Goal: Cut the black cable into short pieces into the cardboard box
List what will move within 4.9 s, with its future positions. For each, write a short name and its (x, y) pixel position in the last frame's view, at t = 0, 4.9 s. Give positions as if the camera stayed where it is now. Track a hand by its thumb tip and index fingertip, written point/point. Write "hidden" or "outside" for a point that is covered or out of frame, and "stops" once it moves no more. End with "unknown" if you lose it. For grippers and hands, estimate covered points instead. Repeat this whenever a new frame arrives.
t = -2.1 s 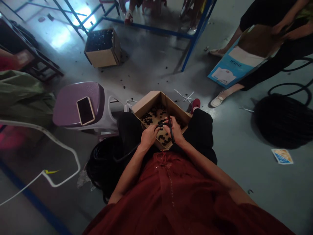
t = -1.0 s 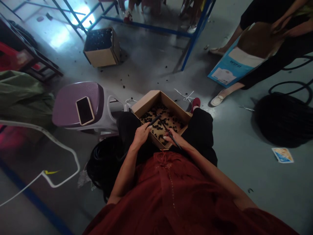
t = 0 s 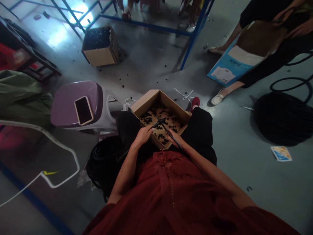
scissors with dark handles: (167, 131) (179, 125)
long black cable: (154, 125) (164, 138)
left hand: (153, 129)/(156, 128) (166, 139)/(166, 138)
right hand: (167, 137)/(165, 134) (174, 131)/(175, 128)

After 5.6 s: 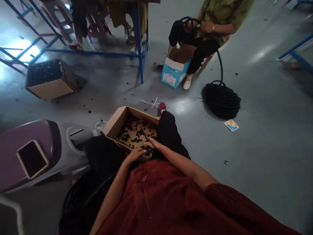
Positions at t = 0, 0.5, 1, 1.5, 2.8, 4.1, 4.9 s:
scissors with dark handles: (148, 138) (149, 137) (148, 139) (147, 138) (145, 137) (144, 136) (142, 131)
long black cable: (144, 149) (142, 149) (143, 149) (142, 147) (136, 143) (136, 138) (133, 147)
left hand: (145, 150)/(144, 155) (143, 150)/(144, 152) (144, 152)/(144, 151) (143, 151)/(145, 149) (135, 141)/(138, 139) (134, 139)/(135, 136) (133, 152)/(134, 146)
right hand: (144, 144)/(145, 142) (144, 145)/(146, 141) (143, 147)/(146, 142) (142, 146)/(145, 141) (141, 145)/(142, 140) (139, 145)/(140, 137) (138, 141)/(139, 134)

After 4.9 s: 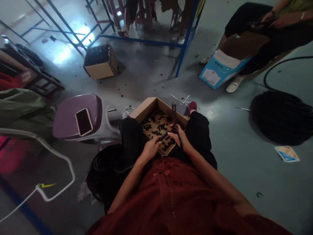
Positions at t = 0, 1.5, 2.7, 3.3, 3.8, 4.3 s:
scissors with dark handles: (175, 125) (167, 137) stops
long black cable: (162, 138) (152, 128) (156, 130) stops
left hand: (160, 142)/(162, 137) (151, 132)/(152, 128) (154, 134)/(157, 130) stops
right hand: (169, 133)/(171, 127) (166, 146)/(165, 139) (163, 143)/(162, 139) (166, 144)/(164, 142) stops

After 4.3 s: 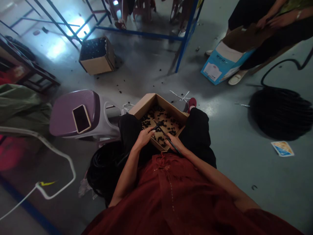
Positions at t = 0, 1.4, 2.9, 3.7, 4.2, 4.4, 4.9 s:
scissors with dark handles: (165, 135) (167, 125) (173, 120) (168, 134) stops
left hand: (154, 131)/(156, 129) (155, 138)/(160, 129) (154, 131)/(156, 126) stops
right hand: (166, 141)/(164, 139) (161, 130)/(163, 128) (167, 125)/(169, 120) (165, 140)/(165, 134) (164, 139)/(164, 136) (165, 140)/(165, 138) (167, 142)/(166, 138)

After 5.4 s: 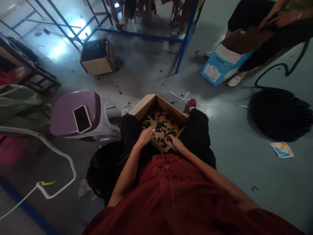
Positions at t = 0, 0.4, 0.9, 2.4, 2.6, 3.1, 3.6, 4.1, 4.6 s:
right hand: (167, 142)/(165, 139) (166, 142)/(165, 138) (167, 142)/(165, 139) (168, 138)/(165, 131) (168, 138)/(166, 131) (165, 140)/(162, 133) stops

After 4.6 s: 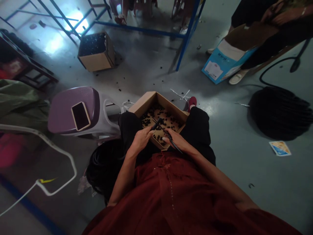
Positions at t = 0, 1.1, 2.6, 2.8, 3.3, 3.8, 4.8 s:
left hand: (154, 131)/(156, 132) (153, 131)/(155, 126) (153, 130)/(154, 124) (153, 130)/(154, 125) (154, 131)/(156, 125) stops

